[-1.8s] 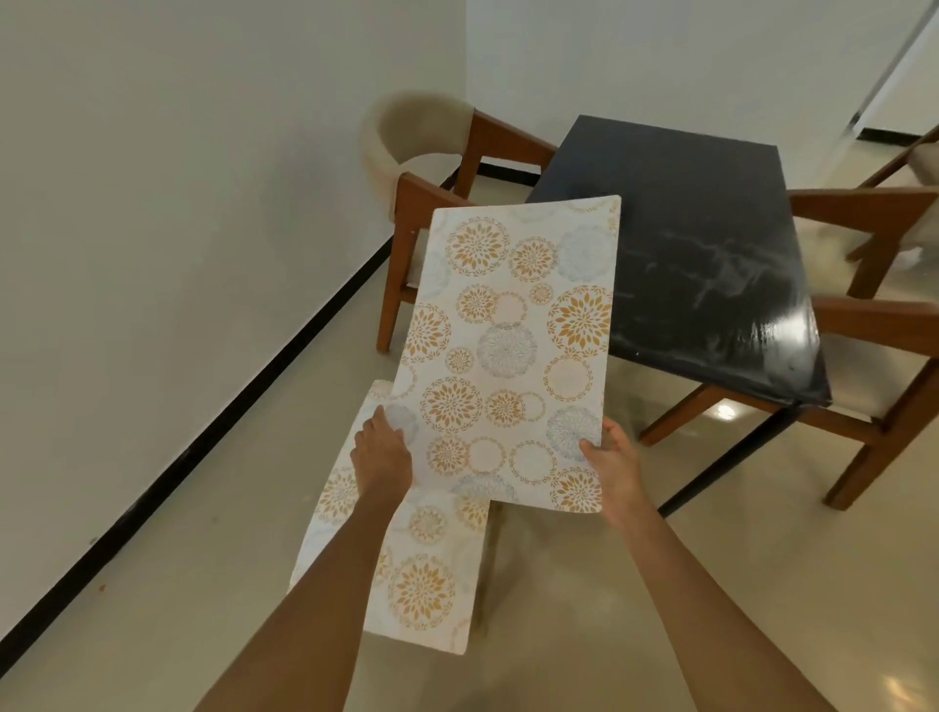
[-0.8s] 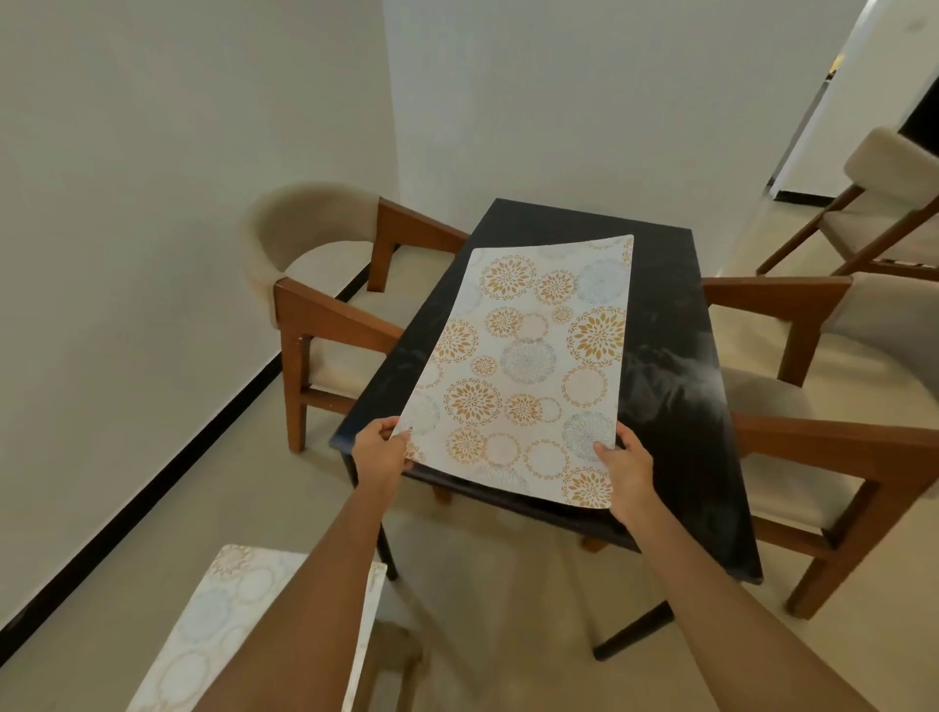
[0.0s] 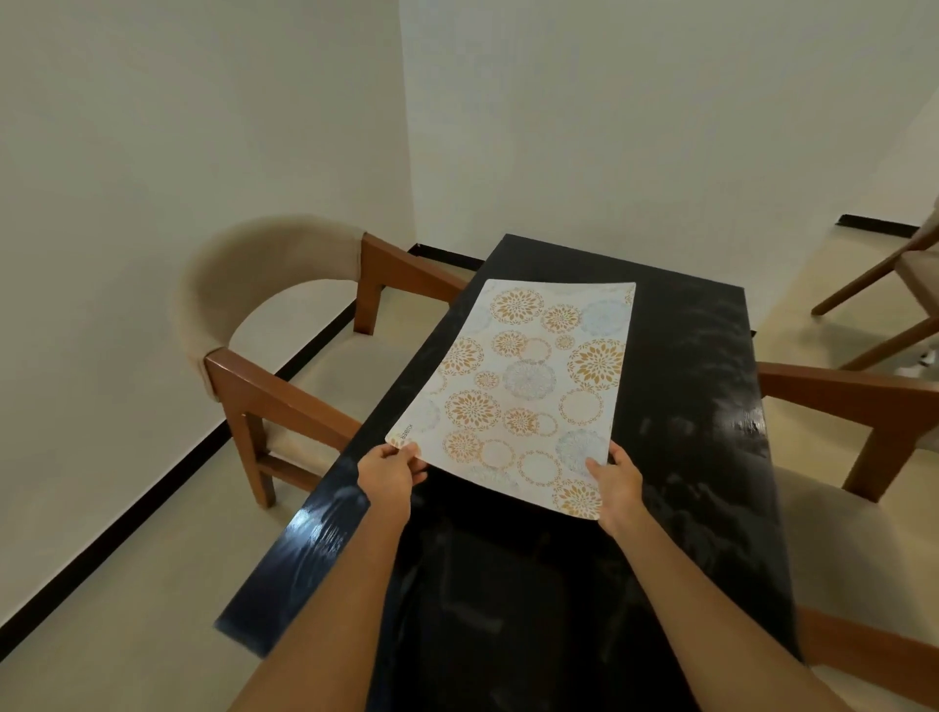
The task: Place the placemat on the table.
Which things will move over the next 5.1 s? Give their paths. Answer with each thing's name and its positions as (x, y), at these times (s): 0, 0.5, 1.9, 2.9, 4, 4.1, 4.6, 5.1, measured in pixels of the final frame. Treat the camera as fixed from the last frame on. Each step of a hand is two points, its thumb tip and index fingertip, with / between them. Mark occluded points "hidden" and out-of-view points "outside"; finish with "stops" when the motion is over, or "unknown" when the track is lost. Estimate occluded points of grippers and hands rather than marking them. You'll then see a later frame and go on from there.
white placemat with gold floral circles: (527, 385) (512, 380) (505, 377) stops
right hand: (589, 466)/(597, 445) (564, 449)/(573, 432) (569, 441)/(567, 443) (561, 441)/(561, 442) (558, 439)/(562, 447) (558, 439)/(563, 448) (559, 433)/(561, 443) (533, 442)/(532, 449)

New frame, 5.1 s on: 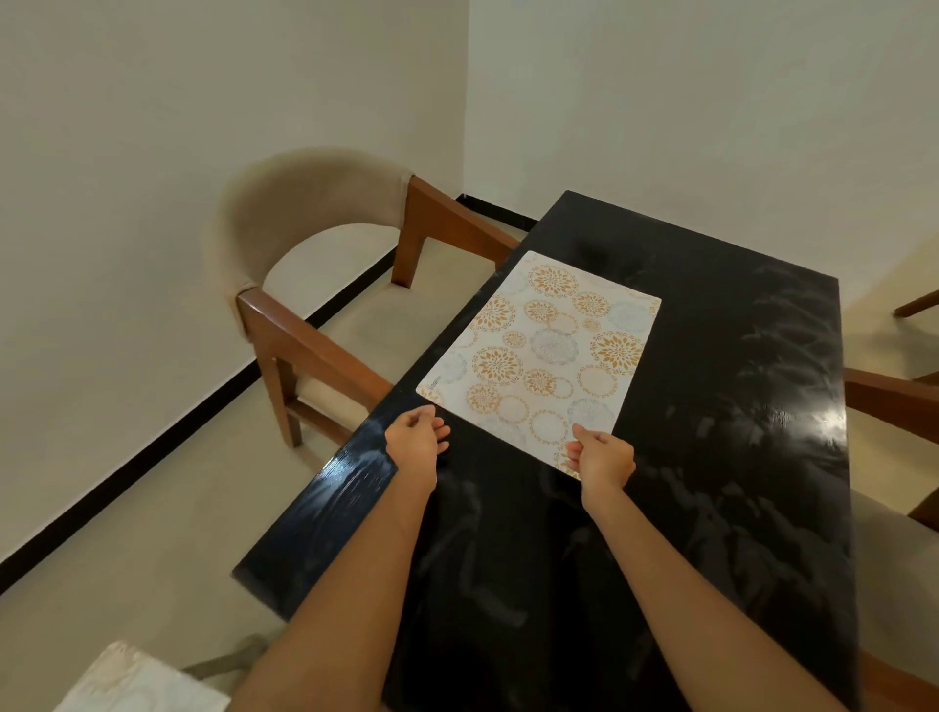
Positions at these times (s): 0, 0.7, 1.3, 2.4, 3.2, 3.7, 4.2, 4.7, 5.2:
white placemat with gold floral circles: (139, 689) (139, 689) (139, 689) outside (315, 604) (482, 502) (598, 456) (687, 424) (699, 437)
left hand: (427, 412)/(431, 412) (217, 672)/(233, 676) outside outside outside outside (559, 545)/(558, 578) (634, 424)/(623, 432) (620, 450)/(626, 431)
right hand: (578, 429)/(578, 437) (405, 641)/(399, 649) outside outside outside outside (720, 647)/(718, 605) (803, 544)/(801, 519) (832, 535)/(833, 507)

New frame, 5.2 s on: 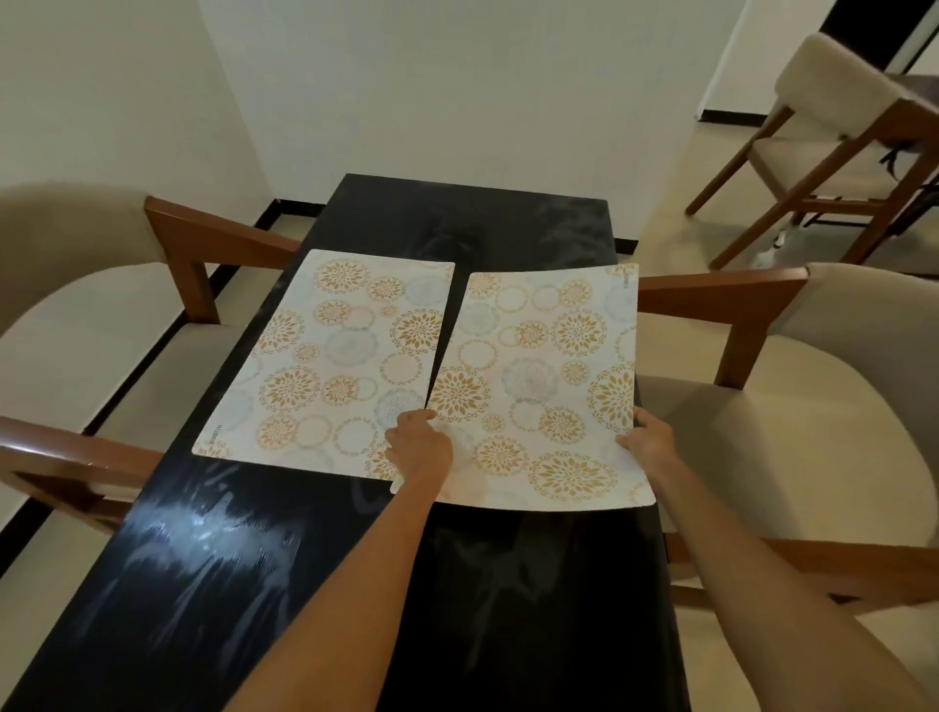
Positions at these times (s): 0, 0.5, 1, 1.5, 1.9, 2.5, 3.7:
left hand: (428, 433)/(432, 412) (442, 445)/(448, 419) (435, 448)/(443, 420) (437, 447)/(440, 411) (441, 440)/(447, 409) (440, 439)/(451, 404) (448, 426)/(449, 389)
right hand: (622, 441)/(622, 414) (624, 423)/(628, 415) (639, 436)/(640, 420) (638, 441)/(640, 430) (642, 441)/(640, 430) stops

